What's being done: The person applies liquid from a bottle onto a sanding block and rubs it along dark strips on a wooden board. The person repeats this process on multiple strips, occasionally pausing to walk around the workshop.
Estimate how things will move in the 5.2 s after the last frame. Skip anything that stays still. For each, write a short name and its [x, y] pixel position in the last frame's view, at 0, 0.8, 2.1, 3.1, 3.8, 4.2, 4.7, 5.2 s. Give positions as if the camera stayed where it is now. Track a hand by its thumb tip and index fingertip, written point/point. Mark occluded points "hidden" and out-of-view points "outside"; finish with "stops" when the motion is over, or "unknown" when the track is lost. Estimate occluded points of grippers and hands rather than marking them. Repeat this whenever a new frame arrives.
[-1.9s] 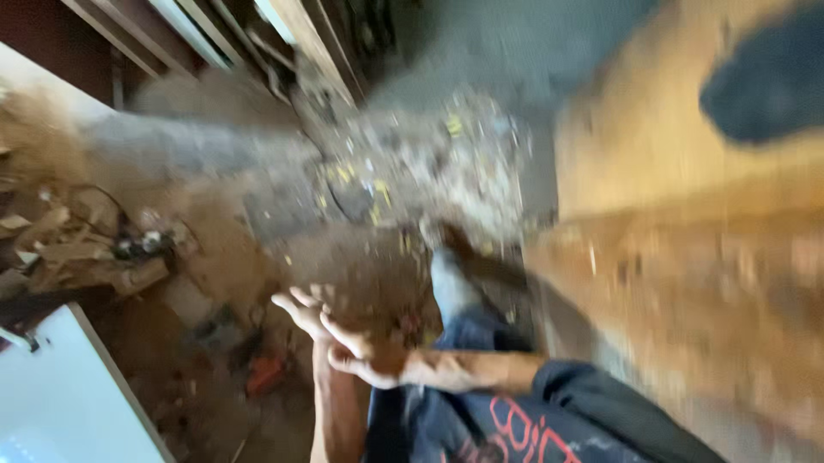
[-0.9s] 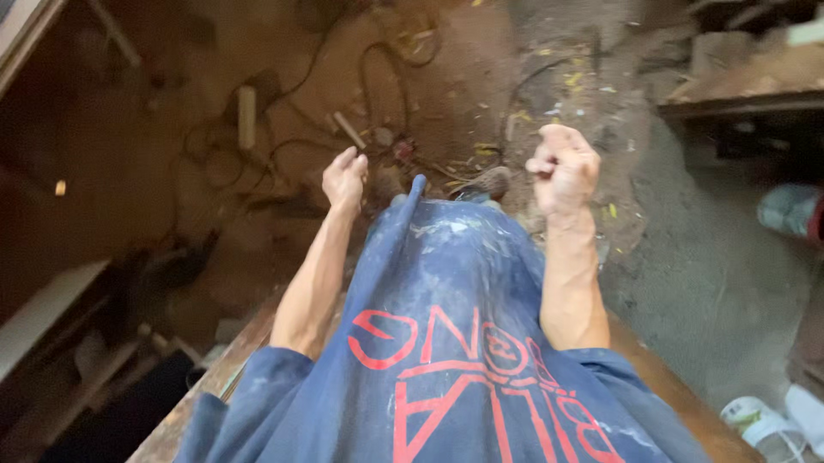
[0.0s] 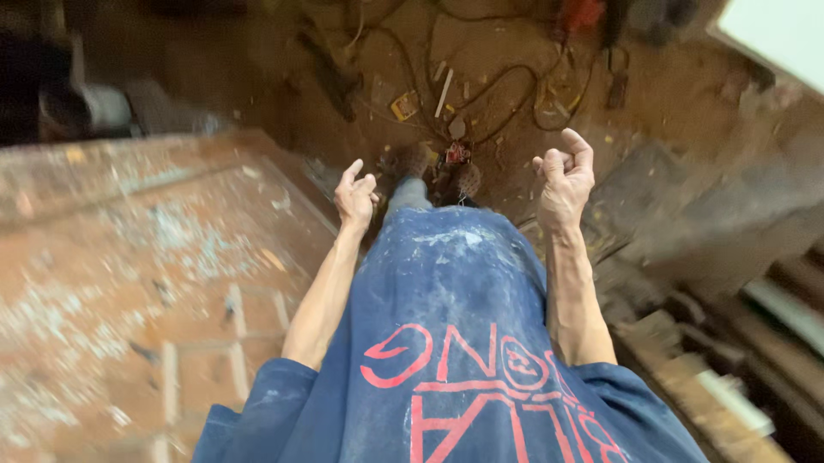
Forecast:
left hand: [372, 177]/[360, 160] [316, 163]/[304, 162] outside/[10, 18] [6, 95]/[22, 141] outside/[29, 149] outside/[43, 48] outside outside
right hand: [549, 150]/[563, 133] [443, 49]/[444, 35] outside [13, 111]/[29, 117] outside/[5, 161] outside [41, 75]/[54, 74] [111, 26]/[131, 32]

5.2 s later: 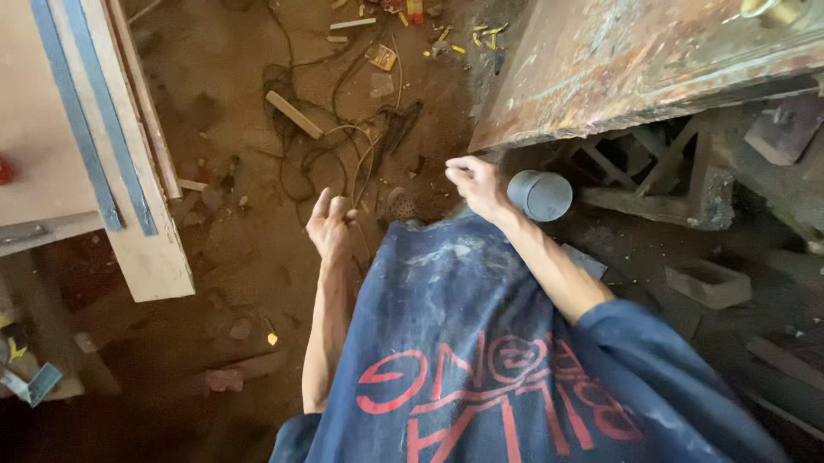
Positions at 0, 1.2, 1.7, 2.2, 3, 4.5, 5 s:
left hand: [337, 198]/[328, 189] outside outside outside outside outside outside
right hand: [451, 173]/[449, 165] outside outside outside outside outside outside

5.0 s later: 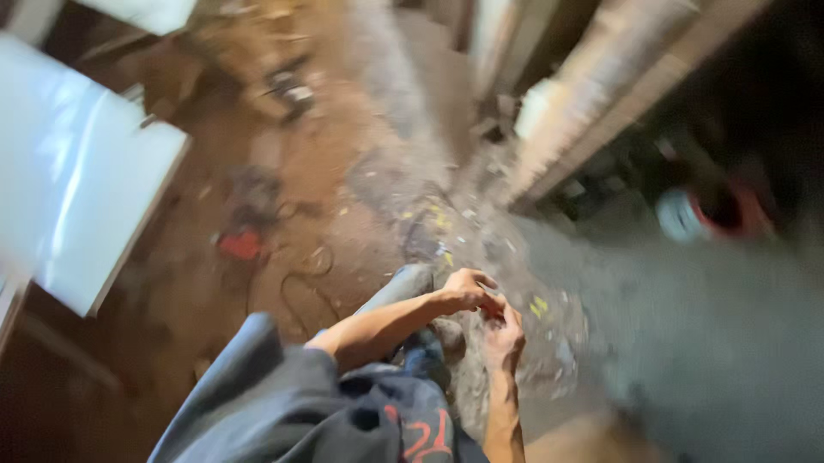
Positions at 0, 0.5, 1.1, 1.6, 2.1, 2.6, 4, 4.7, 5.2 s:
small red bottle cap: [494, 310] [327, 283] [191, 405] [185, 405] outside outside outside outside outside
left hand: [498, 301]/[489, 288] [284, 320]/[292, 315] outside outside outside outside outside outside outside
right hand: [486, 312]/[497, 297] [323, 299]/[324, 284] [195, 415]/[194, 406] [173, 408]/[190, 405] outside outside outside outside outside

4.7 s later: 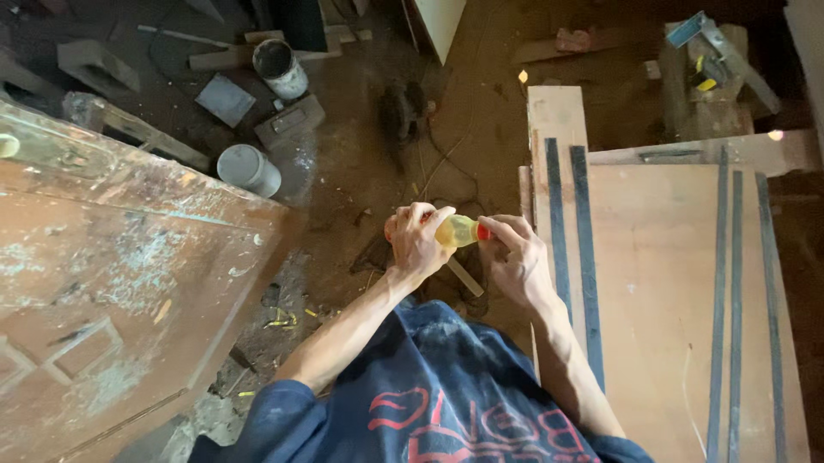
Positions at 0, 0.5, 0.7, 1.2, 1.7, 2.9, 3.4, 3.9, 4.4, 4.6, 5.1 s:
clear plastic bottle with red label and yellow liquid: [438, 230] [385, 183] [362, 172] [342, 120] [366, 1] outside outside outside outside outside outside
small red bottle cap: [483, 231] [421, 178] [404, 168] [378, 108] [402, 1] outside outside outside outside outside outside
left hand: [450, 239]/[451, 209] [403, 196]/[401, 169] [384, 185]/[380, 159] [367, 146]/[356, 118] [382, 59]/[374, 24] outside outside outside outside outside [183, 8]/[157, 27]
right hand: [481, 236]/[485, 213] [419, 184]/[428, 171] [403, 170]/[411, 167] [376, 119]/[379, 105] [401, 19]/outside outside outside outside outside outside [178, 2]/outside

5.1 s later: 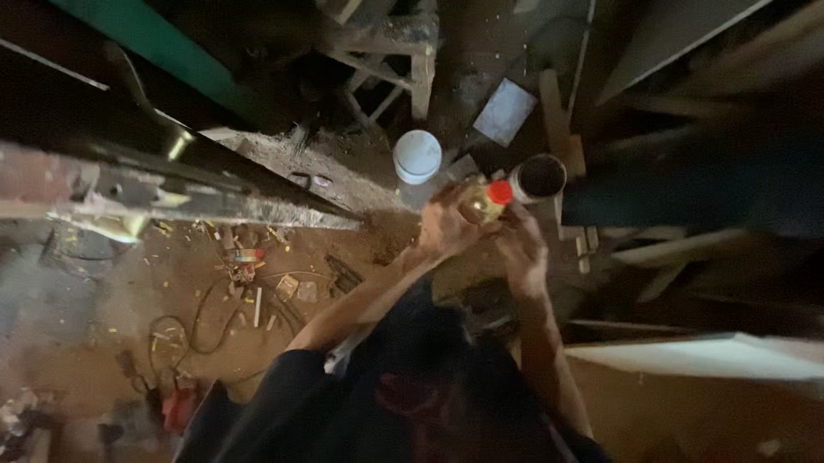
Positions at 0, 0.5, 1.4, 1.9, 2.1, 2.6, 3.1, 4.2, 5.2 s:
clear plastic bottle with red label and yellow liquid: [476, 203] [406, 26] outside outside outside outside outside outside hidden
small red bottle cap: [500, 192] outside outside outside outside outside outside outside hidden
left hand: [499, 216]/[480, 180] [411, 119]/[338, 92] [409, 204]/[399, 202] [455, 179]/[460, 171] [518, 227]/[524, 218] [535, 301]/[540, 292] [571, 380]/[575, 362] [631, 412]/[642, 394] [700, 325]/[727, 316]
right hand: [488, 237]/[505, 199] [392, 75]/[404, 48] [371, 44]/[377, 34] [531, 292]/[550, 286] [559, 384]/[580, 396] [535, 415]/[548, 436] outside outside [618, 368]/[621, 367]

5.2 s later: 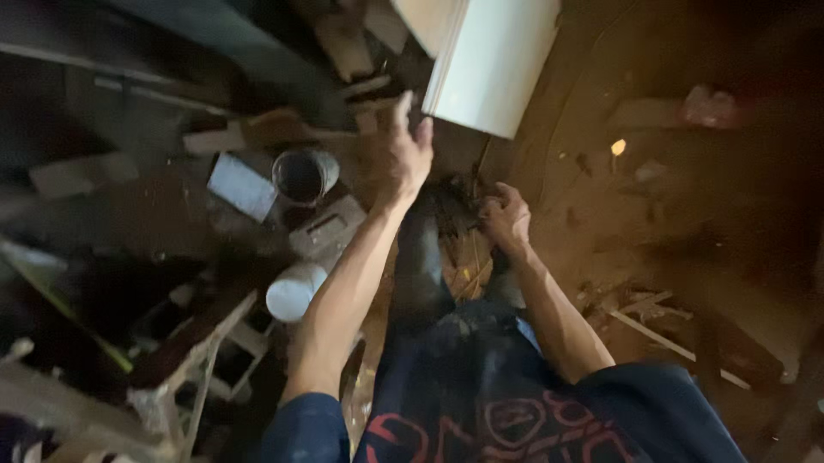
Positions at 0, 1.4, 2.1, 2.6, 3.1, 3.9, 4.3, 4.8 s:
left hand: [430, 119]/[413, 90] [397, 150]/[373, 130] [558, 203]/[534, 210] [570, 229]/[541, 218] [496, 252]/[496, 234] [482, 303]/[495, 291] [534, 337]/[539, 318] [546, 410]/[548, 365]
right hand: [494, 200]/[499, 181] [529, 189]/[534, 178] [614, 252]/[600, 221] [662, 299]/[680, 274] [518, 322]/[544, 272] [492, 411]/[515, 349] [542, 442]/[547, 386] outside/[564, 449]

